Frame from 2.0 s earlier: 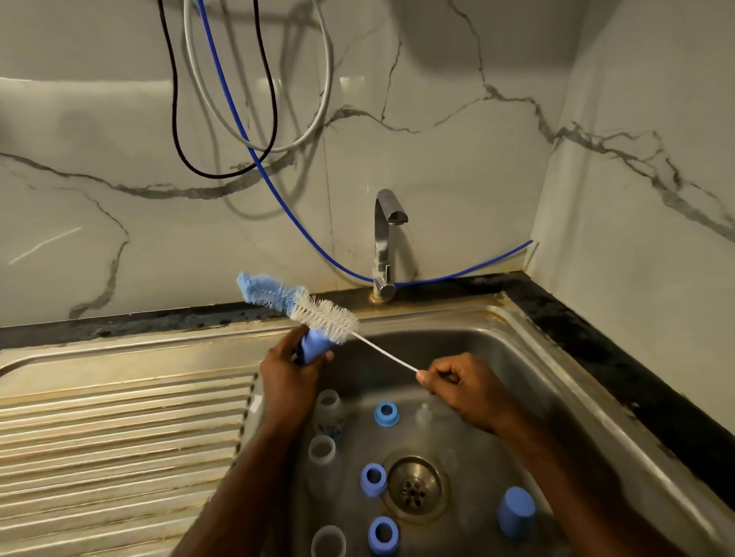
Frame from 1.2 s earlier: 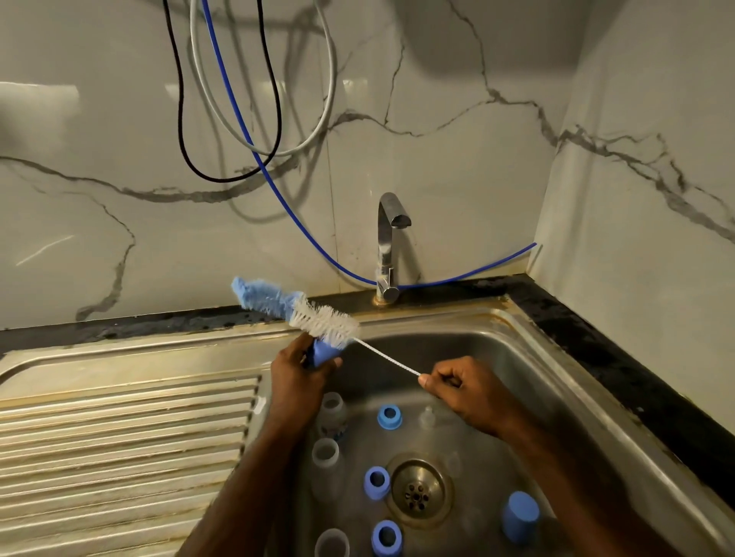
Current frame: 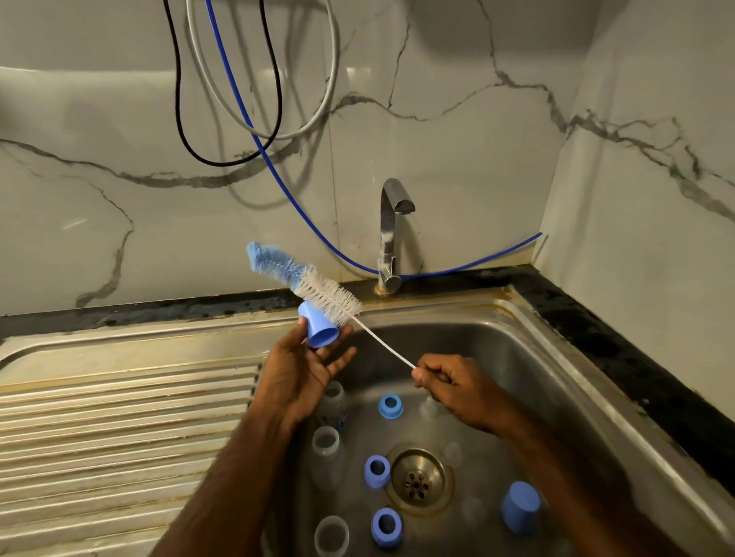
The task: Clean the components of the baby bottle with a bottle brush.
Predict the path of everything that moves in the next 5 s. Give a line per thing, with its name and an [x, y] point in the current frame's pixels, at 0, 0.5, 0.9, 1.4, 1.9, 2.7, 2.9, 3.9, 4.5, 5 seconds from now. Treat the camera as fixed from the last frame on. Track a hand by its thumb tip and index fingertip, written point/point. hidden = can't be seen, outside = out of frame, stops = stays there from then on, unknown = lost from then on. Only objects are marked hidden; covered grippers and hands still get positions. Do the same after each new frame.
blue and white bottle brush: [338, 302] [337, 316] [339, 315] [360, 296] [412, 305] [408, 331] [380, 354] [362, 298] [352, 329] [356, 351]
light blue bottle cap: [318, 325] [317, 331] [332, 339] [341, 331] [452, 416] [507, 449] stops
clear baby bottle: [332, 540] [332, 540] [332, 540] [332, 540] [332, 540] [332, 540] [332, 540] [324, 357] [243, 348] [231, 359]
left hand: [309, 319]/[327, 314] [308, 319]/[322, 316] [345, 347]/[334, 319] [351, 345]/[335, 316] [453, 440]/[447, 405] [473, 455]/[475, 415] [400, 458]/[400, 435] [320, 353]/[312, 336] [267, 356]/[242, 322] [253, 366]/[232, 330]
right hand: [415, 368]/[421, 388] [422, 371]/[434, 393] [423, 367]/[436, 388] [437, 356]/[451, 380] [502, 368]/[500, 366] [495, 378]/[494, 379] [475, 385]/[471, 394] [446, 354]/[444, 359] [447, 366]/[442, 362] [455, 386]/[449, 384]

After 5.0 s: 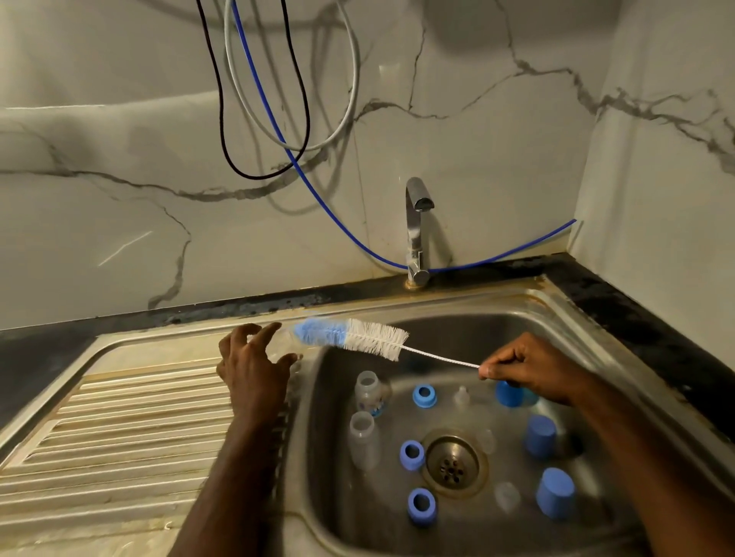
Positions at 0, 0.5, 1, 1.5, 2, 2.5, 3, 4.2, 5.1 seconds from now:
blue and white bottle brush: [386, 341] [397, 332] [390, 348] [384, 347] [367, 351] [353, 346] [353, 368] [342, 356] [339, 361]
clear baby bottle: [276, 350] [277, 350] [277, 350] [310, 341] [293, 334] [274, 322] [284, 329] [268, 327] [263, 327]
left hand: [294, 356]/[275, 324] [290, 361]/[274, 329] [297, 359]/[285, 328] [341, 361]/[340, 323] [280, 324]/[274, 321] [261, 314]/[260, 316] [272, 320]/[268, 313] [254, 326]/[271, 321] [239, 325]/[269, 319]
right hand: [481, 374]/[475, 372] [496, 365]/[490, 366] [495, 375]/[489, 377] [481, 382]/[486, 373] [461, 363]/[465, 377] [442, 380]/[447, 400] [441, 379]/[451, 405] [436, 394]/[432, 403] [434, 398]/[442, 425]

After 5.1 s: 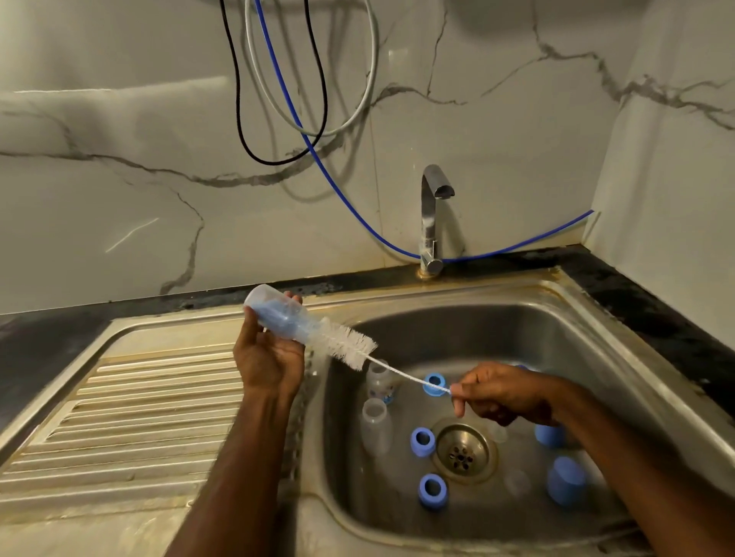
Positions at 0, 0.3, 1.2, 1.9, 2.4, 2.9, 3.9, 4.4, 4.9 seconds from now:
blue and white bottle brush: [354, 348] [357, 341] [368, 343] [374, 330] [367, 326] [370, 335] [372, 308] [367, 294] [368, 309]
clear baby bottle: [279, 314] [285, 314] [296, 311] [283, 316] [287, 314] [295, 317] [339, 325] [355, 323] [352, 322]
left hand: [255, 311]/[284, 305] [265, 304]/[284, 304] [275, 303]/[287, 302] [266, 308]/[266, 310] [266, 311]/[269, 315] [278, 311]/[277, 316] [322, 308]/[329, 302] [352, 313]/[351, 304] [343, 310]/[351, 305]
right hand: [448, 386]/[456, 412] [449, 365]/[456, 367] [460, 361]/[457, 368] [465, 348]/[463, 349] [459, 349]/[459, 352] [460, 357]/[457, 357] [457, 357]/[450, 360] [448, 355]/[441, 357] [452, 362]/[444, 364]

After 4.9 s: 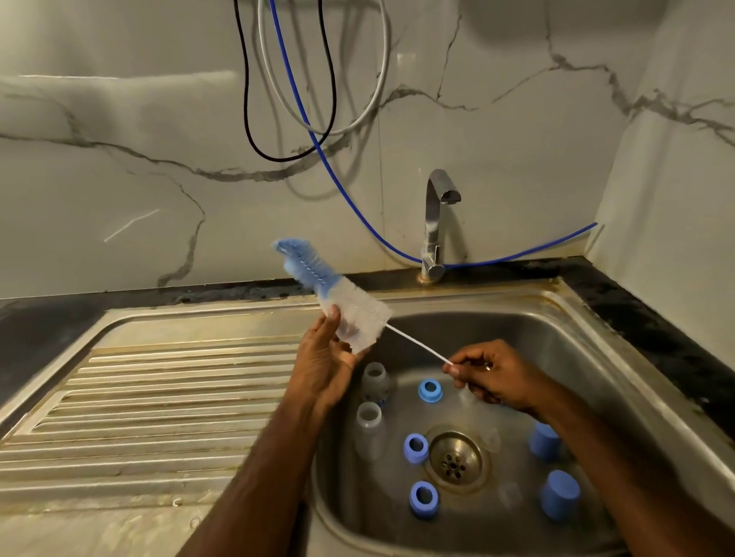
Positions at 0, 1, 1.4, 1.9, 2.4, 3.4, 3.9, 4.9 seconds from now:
blue and white bottle brush: [367, 311] [379, 317] [377, 287] [383, 284] [387, 287] [368, 302] [372, 289] [369, 308]
clear baby bottle: [350, 324] [352, 322] [373, 321] [367, 319] [362, 316] [363, 328] [370, 333] [359, 338]
left hand: [342, 312]/[350, 306] [339, 310]/[358, 306] [357, 310]/[372, 311] [378, 336]/[358, 295] [373, 332]/[353, 291] [342, 313]/[368, 314] [358, 314]/[374, 313] [346, 314]/[368, 314]
right hand: [450, 369]/[442, 370] [458, 361]/[454, 370] [451, 354]/[449, 366] [460, 345]/[461, 360] [463, 345]/[465, 360] [445, 357]/[448, 373] stops

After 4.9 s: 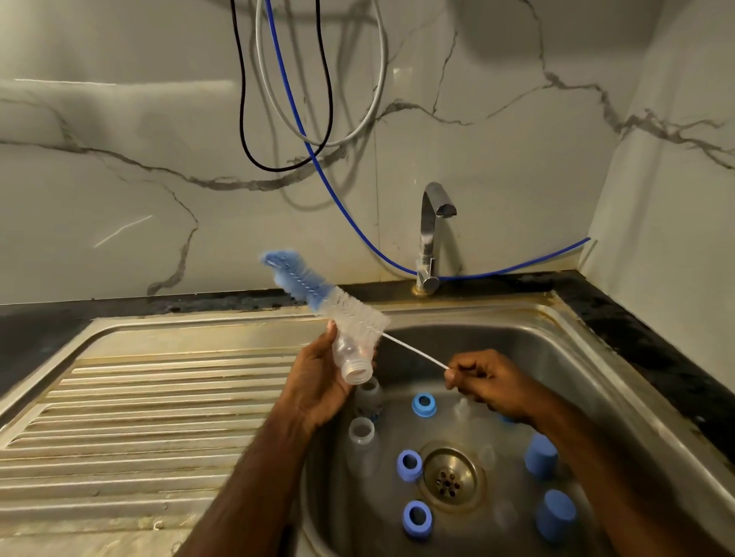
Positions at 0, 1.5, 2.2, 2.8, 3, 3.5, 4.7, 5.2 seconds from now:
blue and white bottle brush: [364, 322] [374, 312] [385, 301] [384, 310] [369, 319] [379, 325] [385, 311] [381, 312]
clear baby bottle: [354, 351] [340, 328] [357, 324] [365, 334] [363, 343] [358, 340] [339, 335] [349, 336]
left hand: [341, 327]/[363, 327] [340, 329]/[336, 320] [342, 321]/[352, 323] [383, 348]/[362, 325] [387, 363]/[354, 317] [368, 359]/[348, 322] [327, 327]/[363, 334] [335, 327]/[377, 340]
right hand: [444, 372]/[444, 386] [455, 369]/[443, 373] [464, 355]/[459, 365] [466, 360]/[462, 372] [453, 363]/[452, 374] [463, 368]/[459, 378] [466, 356]/[459, 365] [451, 362]/[445, 373]

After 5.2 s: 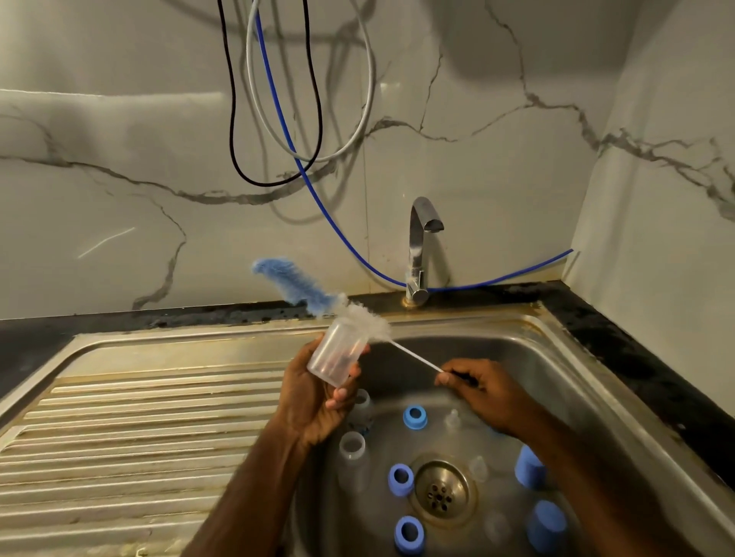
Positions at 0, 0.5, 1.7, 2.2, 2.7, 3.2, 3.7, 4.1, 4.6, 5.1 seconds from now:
blue and white bottle brush: [370, 325] [368, 322] [378, 344] [374, 338] [376, 343] [383, 336] [377, 316] [365, 316] [371, 316] [363, 316]
clear baby bottle: [338, 350] [358, 361] [388, 491] [375, 515] [367, 538] [365, 530] [362, 523] stops
light blue screw ring: [409, 535] [409, 535] [409, 535] [409, 535] [409, 535] [411, 535] [406, 375] [365, 342] [356, 332] [370, 341]
left hand: [324, 341]/[366, 353] [350, 348]/[361, 354] [388, 514]/[405, 447] [363, 532]/[393, 469] [391, 556]/[398, 477] [411, 521]/[425, 495] [409, 388]/[406, 374] [357, 342]/[378, 341] [358, 340]/[365, 338] [360, 341]/[380, 344]
right hand: [440, 374]/[434, 385] [444, 380]/[436, 390] [460, 398]/[457, 410] [456, 389]/[452, 400] [459, 392]/[455, 405] [462, 384]/[458, 395] [452, 373]/[450, 388] [439, 371]/[441, 389] [441, 378]/[441, 395] [432, 381]/[434, 400]

